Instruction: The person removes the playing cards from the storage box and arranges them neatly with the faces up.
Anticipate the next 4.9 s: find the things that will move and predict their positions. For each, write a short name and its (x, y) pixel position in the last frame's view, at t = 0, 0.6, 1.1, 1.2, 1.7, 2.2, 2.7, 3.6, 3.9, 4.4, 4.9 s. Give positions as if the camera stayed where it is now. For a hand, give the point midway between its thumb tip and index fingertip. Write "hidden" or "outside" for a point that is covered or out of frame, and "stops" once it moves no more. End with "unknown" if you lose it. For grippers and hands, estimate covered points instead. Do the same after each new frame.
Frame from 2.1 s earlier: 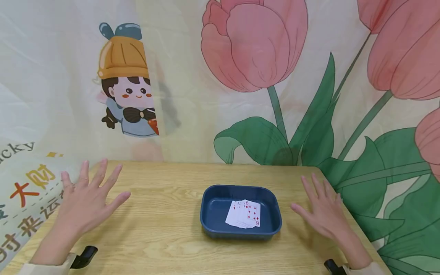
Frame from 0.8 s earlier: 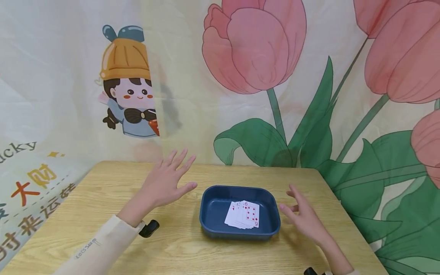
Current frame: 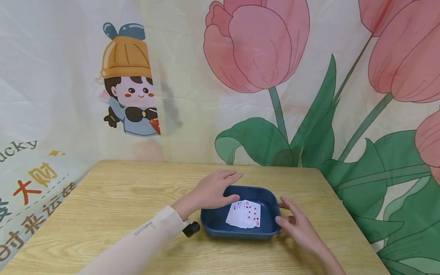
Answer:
nine of diamonds playing card: (252, 215) (252, 215) (252, 215) (252, 215) (254, 215) (255, 217) (254, 213) (225, 186) (212, 178) (193, 179) (189, 190)
left hand: (229, 185) (243, 199) (246, 206) (245, 208) (244, 212) (242, 216) (242, 211) (216, 185) (202, 178) (184, 177) (180, 190)

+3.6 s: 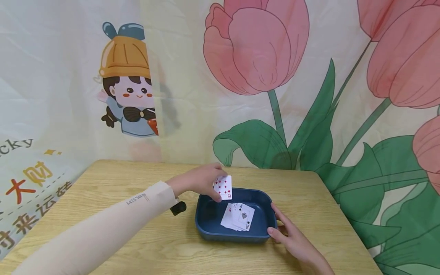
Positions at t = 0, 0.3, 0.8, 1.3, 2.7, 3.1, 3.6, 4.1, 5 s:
nine of diamonds playing card: (223, 188) (209, 180) (190, 180) (186, 192) (182, 196) stops
left hand: (214, 187) (199, 179) (181, 179) (177, 191) (174, 196) (173, 196) (174, 195) (179, 185) (233, 197)

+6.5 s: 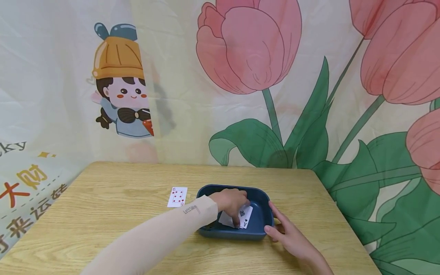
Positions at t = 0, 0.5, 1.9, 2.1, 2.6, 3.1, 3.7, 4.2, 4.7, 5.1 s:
ace of spades playing card: (243, 215) (243, 215) (208, 185) (198, 184) (178, 189) (165, 193) (158, 195) stops
left hand: (233, 215) (232, 215) (200, 185) (190, 184) (171, 189) (159, 193) (151, 196) stops

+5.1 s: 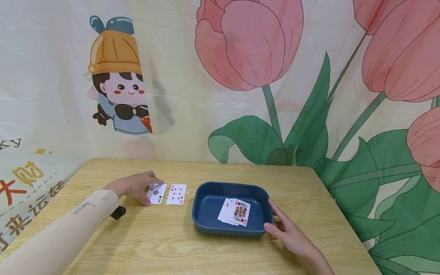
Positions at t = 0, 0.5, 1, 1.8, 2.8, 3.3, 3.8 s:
left hand: (150, 193) (150, 193) (152, 186) (197, 176) (233, 199) (230, 209) (229, 211)

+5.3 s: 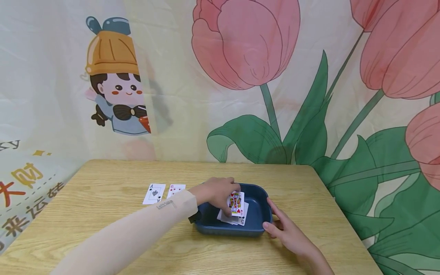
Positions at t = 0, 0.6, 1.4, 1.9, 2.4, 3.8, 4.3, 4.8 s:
king of hearts playing card: (235, 203) (224, 193) (189, 180) (167, 183) (149, 189) (132, 193) stops
left hand: (225, 202) (213, 192) (179, 180) (158, 183) (140, 188) (124, 193) stops

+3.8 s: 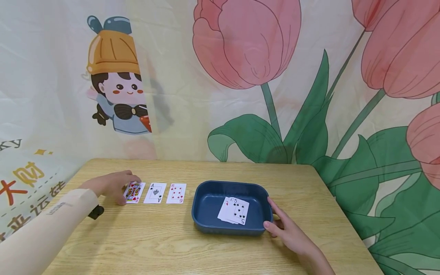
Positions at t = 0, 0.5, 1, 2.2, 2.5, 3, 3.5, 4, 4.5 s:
left hand: (125, 192) (125, 193) (124, 193) (182, 172) (211, 182) (230, 199) (229, 207) stops

